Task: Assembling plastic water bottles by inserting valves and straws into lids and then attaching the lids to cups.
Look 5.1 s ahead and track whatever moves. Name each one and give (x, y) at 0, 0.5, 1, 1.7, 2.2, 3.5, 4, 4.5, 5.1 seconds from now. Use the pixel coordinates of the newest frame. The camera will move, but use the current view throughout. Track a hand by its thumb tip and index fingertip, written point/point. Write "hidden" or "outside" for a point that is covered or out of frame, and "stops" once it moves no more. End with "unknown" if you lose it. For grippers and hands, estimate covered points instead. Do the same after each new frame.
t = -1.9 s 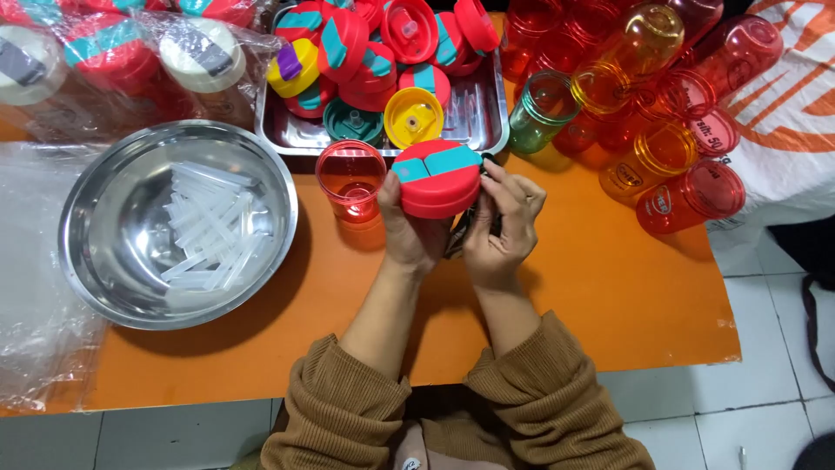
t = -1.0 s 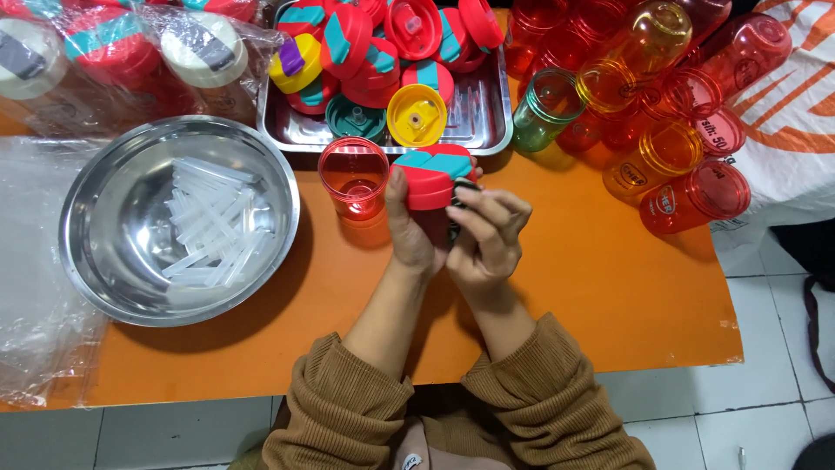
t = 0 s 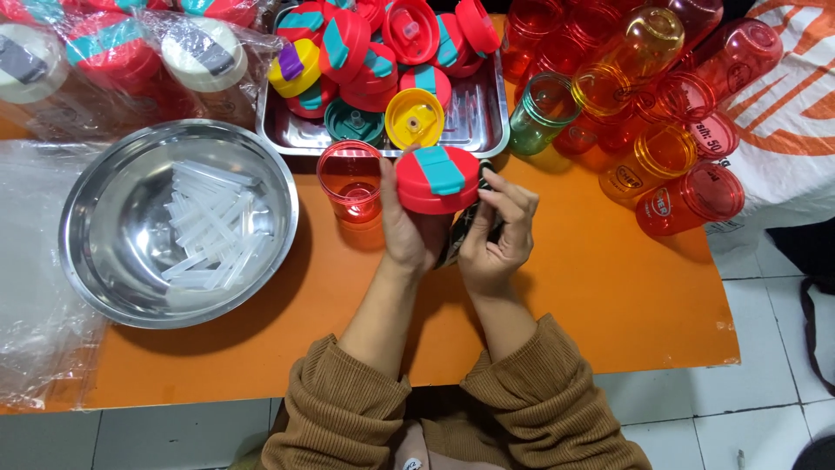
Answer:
red lid with teal flip top: (437, 178) (437, 167) (438, 171) (450, 169) (440, 169) (449, 177) (441, 159) (434, 165) (454, 179)
green leaf-patterned cloth: (465, 222) (455, 212) (471, 214) (447, 205) (472, 216) (462, 230) (460, 250) (526, 211) (514, 201)
left hand: (383, 158)/(423, 148) (432, 178)/(417, 148) (407, 176)/(436, 147) (420, 176)/(424, 156) (423, 175)/(429, 144) (400, 172)/(444, 147) (397, 174)/(426, 148) (383, 154)/(434, 148) (414, 178)/(449, 162)
right hand: (488, 196)/(477, 195) (459, 208)/(453, 214) (480, 200)/(473, 202) (452, 213)/(434, 226) (492, 187)/(483, 187) (497, 192)/(495, 183) (462, 193)/(472, 174) (535, 164)/(506, 156) (503, 172)/(521, 137)

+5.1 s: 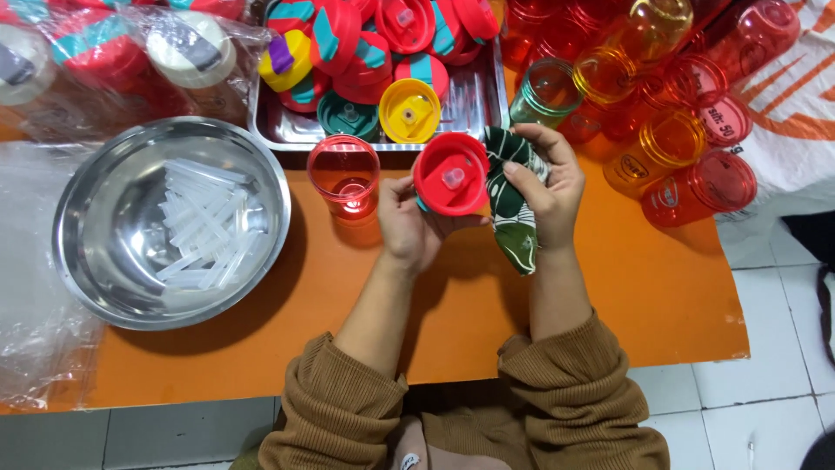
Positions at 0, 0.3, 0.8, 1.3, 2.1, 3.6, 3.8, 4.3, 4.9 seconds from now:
red lid with teal flip top: (451, 174) (439, 172) (442, 186) (441, 191) (446, 195) (436, 182) (437, 180) (437, 183) (446, 182)
green leaf-patterned cloth: (513, 196) (501, 201) (488, 203) (471, 210) (480, 244) (462, 239) (460, 241) (476, 227) (463, 227)
left hand: (410, 173)/(446, 156) (380, 155)/(448, 170) (401, 157)/(442, 166) (404, 168)/(433, 151) (424, 170)/(451, 170) (401, 166)/(413, 158) (398, 168)/(419, 153) (398, 165)/(420, 151) (417, 160)/(448, 141)
right hand: (501, 166)/(520, 128) (491, 166)/(511, 133) (476, 165)/(472, 153) (467, 182)/(462, 179) (471, 192)/(453, 179) (454, 212)/(437, 205) (455, 207)/(447, 187) (457, 208)/(444, 198) (443, 210)/(448, 212)

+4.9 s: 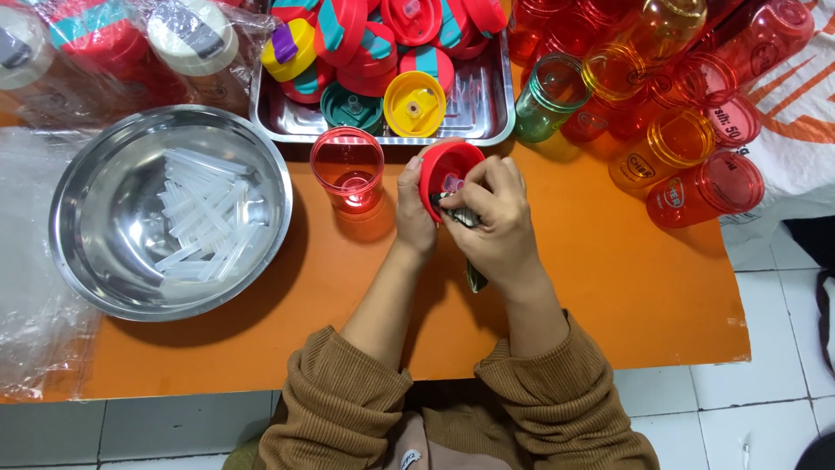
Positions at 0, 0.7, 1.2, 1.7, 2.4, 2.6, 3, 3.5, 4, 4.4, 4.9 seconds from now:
red lid with teal flip top: (449, 176) (450, 177) (465, 182) (471, 194) (460, 194) (452, 185) (439, 177) (422, 172) (434, 165) (440, 181) (424, 170)
green leaf-patterned cloth: (465, 222) (468, 211) (517, 188) (511, 191) (487, 189) (483, 185) (492, 196) (449, 227) (470, 214) (477, 196) (442, 218)
left hand: (419, 153)/(451, 135) (416, 160)/(439, 145) (428, 159)/(464, 152) (418, 163)/(492, 178) (413, 165)/(482, 186) (400, 158)/(479, 172) (388, 149)/(458, 170) (365, 144)/(412, 153) (407, 164)/(416, 123) (411, 158)/(438, 134) (378, 153)/(415, 136)
right hand: (445, 204)/(450, 206) (446, 199)/(458, 204) (497, 163)/(515, 149) (492, 165)/(494, 166) (490, 184)/(462, 178) (480, 184)/(462, 171) (487, 195)/(464, 187) (417, 230)/(421, 208) (432, 208)/(449, 199) (462, 178)/(463, 191) (412, 218)/(421, 205)

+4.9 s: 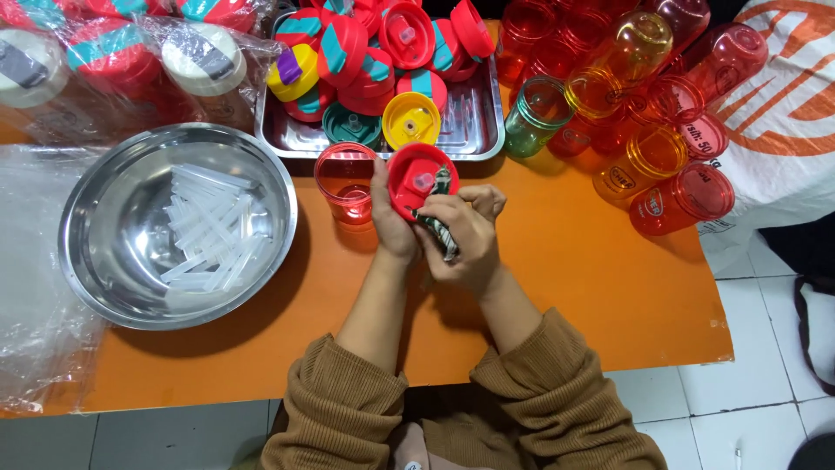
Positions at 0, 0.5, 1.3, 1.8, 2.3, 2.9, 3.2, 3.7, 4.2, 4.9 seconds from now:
red lid with teal flip top: (421, 181) (431, 175) (457, 161) (444, 174) (458, 178) (452, 192) (438, 183) (459, 191) (431, 184) (417, 182)
green leaf-patterned cloth: (441, 225) (468, 212) (475, 209) (481, 212) (498, 218) (500, 211) (481, 217) (502, 202) (491, 202) (467, 228)
left hand: (379, 166)/(413, 150) (396, 170)/(413, 130) (431, 165)/(476, 154) (399, 166)/(447, 151) (454, 188)/(493, 180) (407, 170)/(469, 178) (384, 167)/(456, 181) (421, 174)/(465, 166) (371, 166)/(452, 180) (360, 174)/(411, 158)
right hand: (413, 225)/(421, 213) (453, 206)/(451, 198) (455, 191)/(465, 183) (459, 204)/(464, 192) (473, 204)/(488, 196) (476, 202)/(491, 191) (455, 213)/(469, 204) (483, 197)/(486, 185) (486, 194)/(482, 179) (470, 208)/(451, 201)

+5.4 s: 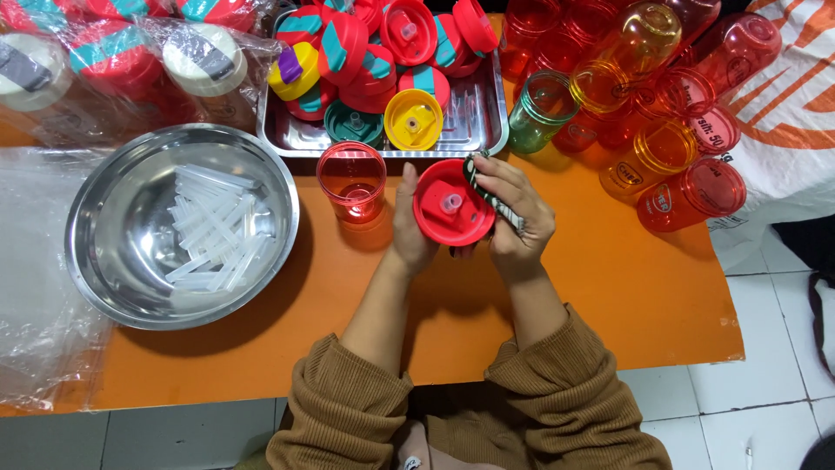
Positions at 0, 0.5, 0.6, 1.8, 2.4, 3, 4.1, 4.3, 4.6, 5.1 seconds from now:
red lid with teal flip top: (453, 202) (418, 175) (422, 166) (452, 171) (410, 169) (419, 171) (449, 198) (448, 200) (449, 201) (466, 199)
green leaf-patterned cloth: (496, 202) (454, 227) (451, 228) (466, 243) (462, 242) (445, 270) stops
translucent plastic straw: hidden hidden hidden hidden hidden (520, 204) (505, 215) (506, 212) (506, 210) (473, 161)
left hand: (406, 157)/(459, 187) (362, 184)/(409, 148) (383, 177)/(394, 136) (439, 186)/(447, 140) (366, 171)/(374, 130) (380, 172)/(397, 134) (428, 188)/(451, 153) (427, 189)/(451, 155) (428, 187)/(451, 154) (425, 166)/(477, 182)
right hand: (491, 192)/(475, 182) (451, 225)/(437, 202) (448, 228)/(438, 203) (472, 228)/(463, 196) (435, 221)/(447, 210) (498, 197)/(507, 193) (485, 208)/(483, 206) (484, 204)/(483, 202) (482, 203)/(483, 201) (531, 195)/(512, 174)

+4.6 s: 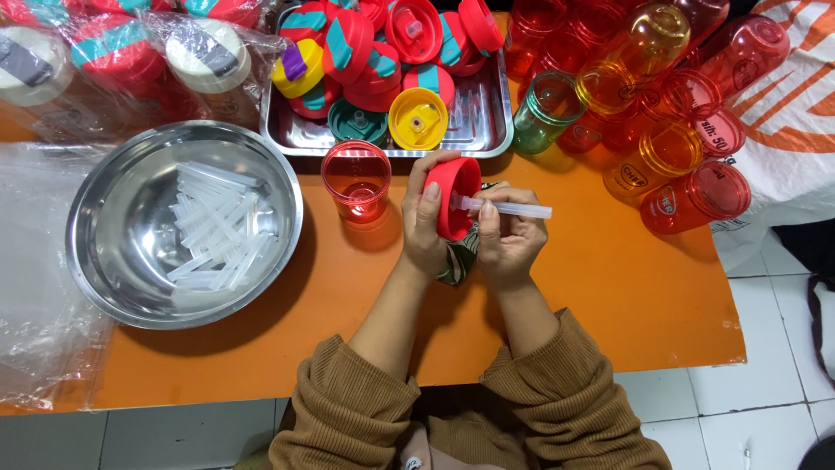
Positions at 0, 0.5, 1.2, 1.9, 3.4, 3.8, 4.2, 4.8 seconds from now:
red lid with teal flip top: (453, 198) (469, 198) (458, 191) (496, 185) (420, 174) (418, 176) (425, 182) (411, 175)
translucent plastic straw: (509, 209) (476, 159) (448, 160) (488, 137) hidden hidden hidden hidden
transparent red cup: (357, 181) (357, 181) (357, 181) (355, 188) (408, 209) (407, 212) (411, 236) (405, 211)
left hand: (432, 184)/(454, 152) (428, 164)/(480, 181) (418, 157)/(455, 170) (389, 186)/(348, 169) (437, 212)/(399, 156) (437, 220)/(408, 166) (408, 218)/(435, 200) (435, 213)/(413, 177)
right hand: (485, 201)/(486, 200) (535, 193)/(515, 172) (438, 243)/(487, 149) (477, 205)/(542, 162) (399, 193)/(411, 153) (412, 199)/(410, 163) (437, 196)/(420, 166) (405, 203)/(419, 162)

